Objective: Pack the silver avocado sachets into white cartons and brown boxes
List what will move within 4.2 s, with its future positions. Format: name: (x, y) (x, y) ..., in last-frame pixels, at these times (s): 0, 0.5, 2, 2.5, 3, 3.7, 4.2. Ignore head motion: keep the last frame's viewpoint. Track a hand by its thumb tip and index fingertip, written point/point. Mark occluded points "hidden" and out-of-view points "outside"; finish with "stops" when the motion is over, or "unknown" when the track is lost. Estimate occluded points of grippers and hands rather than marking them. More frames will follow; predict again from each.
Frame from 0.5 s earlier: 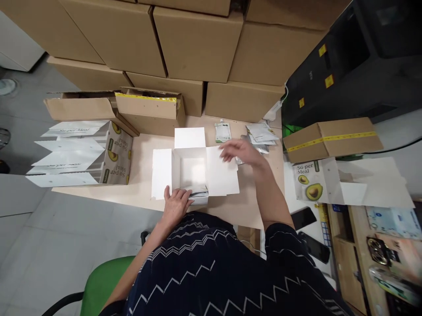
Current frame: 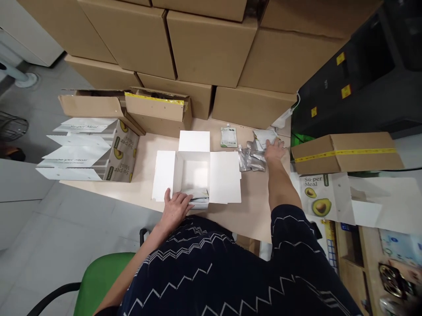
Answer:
silver avocado sachet: (265, 138) (256, 135) (195, 192) (198, 192) (198, 192) hidden hidden
silver avocado sachet: hidden hidden (264, 141) (264, 141) (260, 148) (188, 183) (193, 185)
right hand: (271, 147)/(268, 142) (268, 135)/(265, 133) (189, 191)/(189, 189) (268, 148)/(270, 139) (270, 144)/(267, 142) (196, 178)/(195, 179) (184, 184)/(192, 182)

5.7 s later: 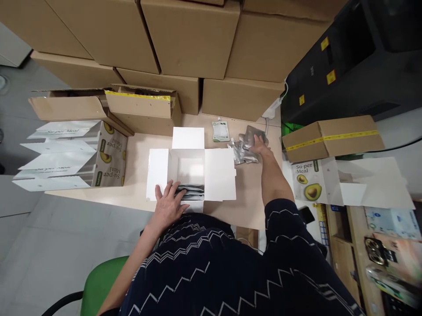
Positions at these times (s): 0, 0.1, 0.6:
silver avocado sachet: (255, 136) (255, 135) (245, 146)
right hand: (250, 150)/(256, 135) (248, 149)/(253, 136) (248, 156)/(244, 149)

